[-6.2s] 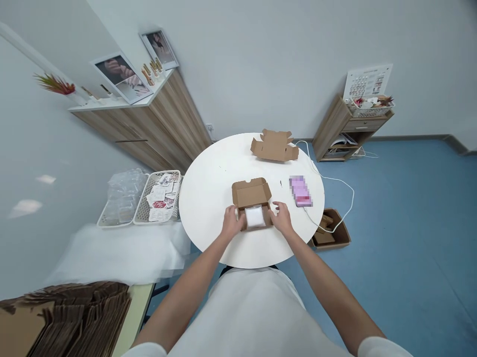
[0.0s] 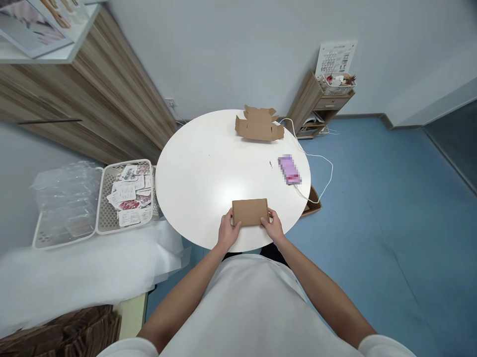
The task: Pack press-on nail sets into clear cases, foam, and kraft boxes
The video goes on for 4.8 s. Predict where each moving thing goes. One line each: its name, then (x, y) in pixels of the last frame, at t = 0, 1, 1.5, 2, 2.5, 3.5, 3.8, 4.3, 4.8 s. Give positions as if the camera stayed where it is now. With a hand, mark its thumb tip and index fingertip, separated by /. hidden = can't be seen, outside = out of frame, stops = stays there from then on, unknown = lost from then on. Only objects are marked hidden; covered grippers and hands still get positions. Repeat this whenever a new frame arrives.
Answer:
folded kraft mailer box: (250, 212) (369, 200) (355, 196) hidden hidden hidden hidden hidden hidden
white card of press-on nails: hidden hidden hidden hidden hidden (129, 214) (120, 214) (125, 207) (194, 206)
left hand: (240, 222)/(233, 208) (356, 211)/(348, 200) (331, 212)/(324, 204) (224, 235)/(219, 226) (155, 260)/(149, 250) (122, 221)/(126, 212) (111, 214)/(108, 208) (118, 212)/(117, 205) (193, 212)/(205, 205)
right hand: (264, 218)/(267, 208) (363, 220)/(366, 215) (346, 214)/(339, 210) (246, 222)/(243, 215) (195, 243)/(189, 234) (138, 214)/(130, 213) (127, 209)/(128, 207) (128, 198)/(137, 197) (199, 209)/(200, 202)

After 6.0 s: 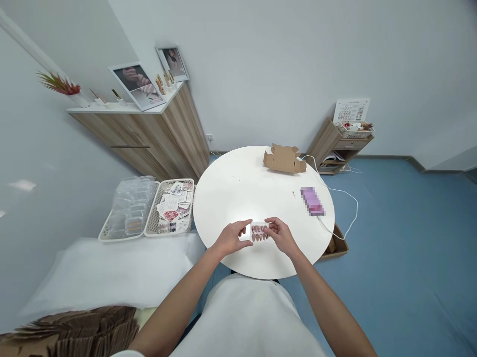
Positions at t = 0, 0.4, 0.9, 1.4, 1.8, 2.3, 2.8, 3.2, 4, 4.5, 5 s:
white card of press-on nails: (259, 232) (253, 235) (243, 231) (234, 235) (233, 234) (233, 235) (224, 232) (210, 222) (209, 219) stops
left hand: (251, 245)/(253, 222) (245, 246)/(248, 224) (237, 240)/(235, 224) (227, 248)/(227, 231) (228, 249)/(226, 230) (227, 250)/(224, 234) (220, 247)/(218, 231) (206, 234)/(203, 220) (205, 231)/(202, 218) (209, 247)/(206, 237) (180, 253)/(178, 245)
right hand: (266, 230)/(265, 222) (260, 247)/(262, 225) (247, 240)/(248, 222) (238, 242)/(238, 226) (237, 242)/(237, 225) (243, 248)/(243, 232) (226, 245)/(232, 231) (211, 231)/(217, 218) (210, 227)/(216, 216) (224, 236)/(226, 226) (202, 239)/(201, 236)

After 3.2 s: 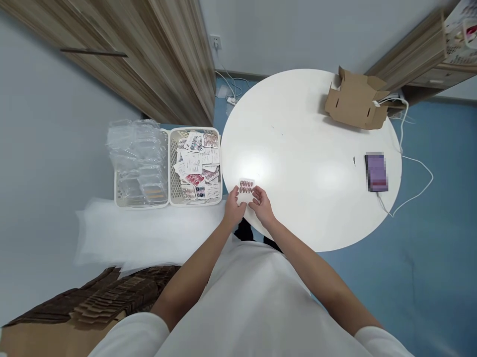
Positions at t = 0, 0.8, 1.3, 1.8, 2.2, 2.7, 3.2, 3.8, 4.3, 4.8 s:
clear hinged plastic case: (154, 192) (154, 192) (154, 192) (154, 192) (154, 192) (153, 193) (173, 195) (353, 234) (372, 233) (344, 223)
left hand: (243, 204)/(237, 186) (242, 201)/(235, 184) (248, 219)/(242, 207) (224, 235)/(217, 222) (152, 215)/(142, 203) (155, 198)/(153, 190) (159, 201)/(160, 193) (351, 242)/(340, 231) (372, 246)/(360, 230) (339, 226)/(330, 211)
right hand: (251, 204)/(256, 187) (249, 200)/(254, 184) (272, 216)/(271, 202) (248, 220)/(244, 214) (179, 211)/(174, 197) (156, 202)/(160, 185) (184, 199)/(186, 181) (373, 230)/(363, 220) (368, 253)/(376, 235) (356, 257)/(364, 237)

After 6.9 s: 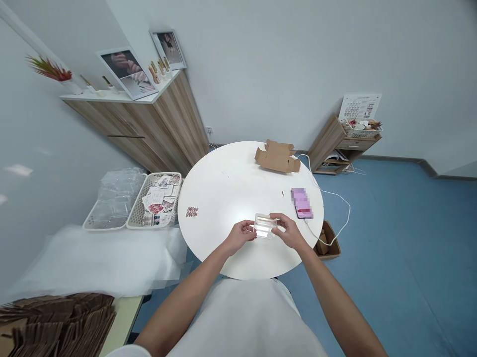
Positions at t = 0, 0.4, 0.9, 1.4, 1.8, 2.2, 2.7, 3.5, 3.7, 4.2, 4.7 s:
clear hinged plastic case: (263, 225) (261, 226) (254, 227) (247, 234) (247, 230) (248, 228) (249, 224) stops
left hand: (257, 234)/(257, 226) (254, 244)/(254, 232) (246, 244)/(245, 231) (240, 246)/(239, 239) (239, 246)/(239, 237) (238, 247)/(240, 235) (240, 243)/(242, 232) (237, 244)/(237, 232) (224, 242)/(224, 233) (184, 222)/(185, 208) (189, 220)/(193, 208)
right hand: (272, 229)/(271, 218) (273, 218)/(267, 220) (267, 232)/(266, 225) (255, 247)/(255, 237) (257, 248)/(259, 239) (255, 245)/(255, 237) (257, 239)/(256, 231) (261, 239)/(261, 231) (260, 236)/(261, 227) (203, 226)/(206, 211) (197, 222)/(200, 209)

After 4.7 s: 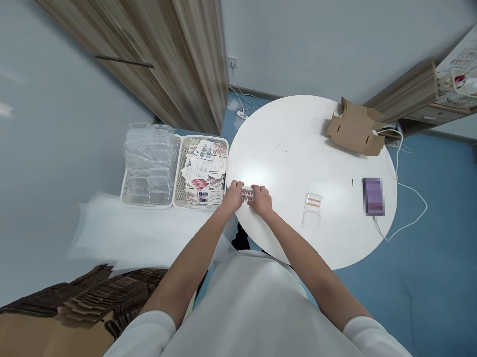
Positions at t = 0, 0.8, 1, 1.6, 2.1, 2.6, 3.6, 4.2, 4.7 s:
white card of press-on nails: (248, 195) (297, 217) (312, 222) (310, 220) (311, 224) (329, 240) (344, 245) (337, 243) (323, 238)
clear hinged plastic case: (312, 211) (312, 211) (312, 211) (312, 211) (313, 217) (331, 231) (344, 243) (339, 241) (324, 236)
left hand: (241, 200)/(244, 187) (288, 224)/(294, 207) (305, 229)/(311, 213) (303, 229)/(307, 210) (305, 229)/(303, 219) (323, 242)/(314, 229) (332, 243)/(326, 232) (335, 248)/(327, 239) (316, 242)/(310, 233)
right hand: (250, 203)/(251, 188) (299, 225)/(303, 206) (315, 230)/(318, 213) (314, 230)/(316, 212) (318, 228)/(317, 216) (347, 236)/(339, 226) (370, 245)/(353, 234) (352, 247)/(344, 233) (335, 244)/(330, 233)

